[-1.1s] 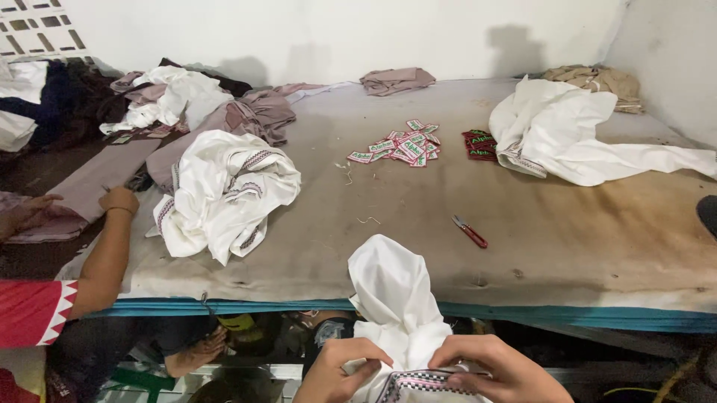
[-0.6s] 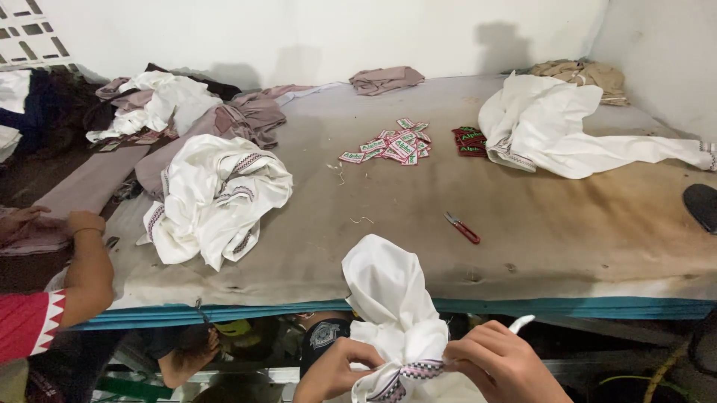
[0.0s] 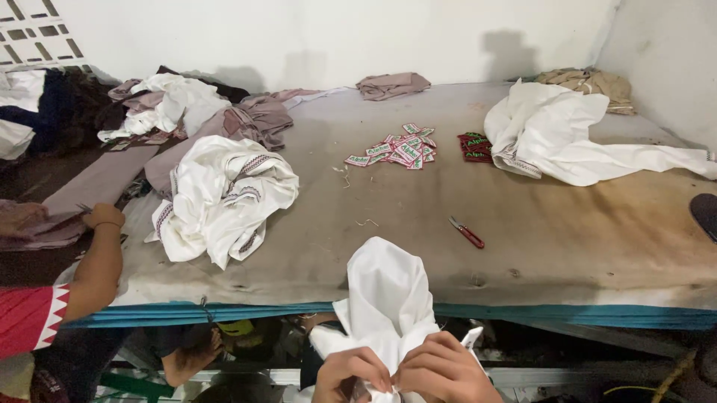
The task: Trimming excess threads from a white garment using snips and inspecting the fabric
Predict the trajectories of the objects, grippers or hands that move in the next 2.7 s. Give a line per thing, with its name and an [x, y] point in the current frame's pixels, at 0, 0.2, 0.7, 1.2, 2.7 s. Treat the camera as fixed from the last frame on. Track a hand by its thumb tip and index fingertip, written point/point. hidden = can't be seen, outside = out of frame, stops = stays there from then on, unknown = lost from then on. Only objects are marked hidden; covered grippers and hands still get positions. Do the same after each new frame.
left hand: [377, 383]/[386, 386] [376, 383]/[385, 390] [385, 377]/[384, 391] [379, 365]/[385, 367] [387, 345]/[397, 350]
right hand: [404, 389]/[396, 382] [404, 390]/[394, 389] [395, 381]/[388, 390] [412, 357]/[404, 367] [398, 345]/[410, 358]

